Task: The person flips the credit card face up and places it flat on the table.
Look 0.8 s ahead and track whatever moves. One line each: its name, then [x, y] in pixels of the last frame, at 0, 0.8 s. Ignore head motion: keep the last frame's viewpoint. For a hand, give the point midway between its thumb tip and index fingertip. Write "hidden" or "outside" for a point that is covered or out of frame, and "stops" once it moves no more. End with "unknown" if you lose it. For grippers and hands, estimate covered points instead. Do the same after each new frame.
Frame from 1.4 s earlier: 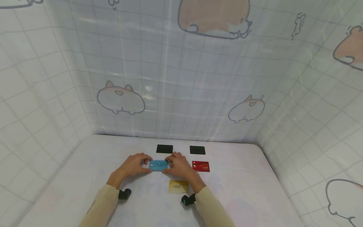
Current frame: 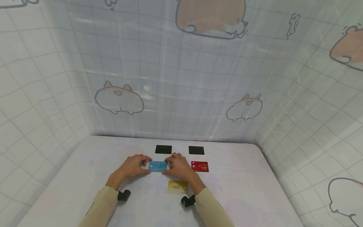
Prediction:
left hand: [145, 168] [146, 158]
right hand: [157, 169] [160, 159]

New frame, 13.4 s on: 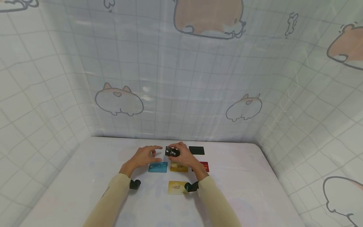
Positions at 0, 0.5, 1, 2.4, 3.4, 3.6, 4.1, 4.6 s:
black VIP card: [172, 152] [172, 152] [170, 155] [169, 153] [164, 154] stops

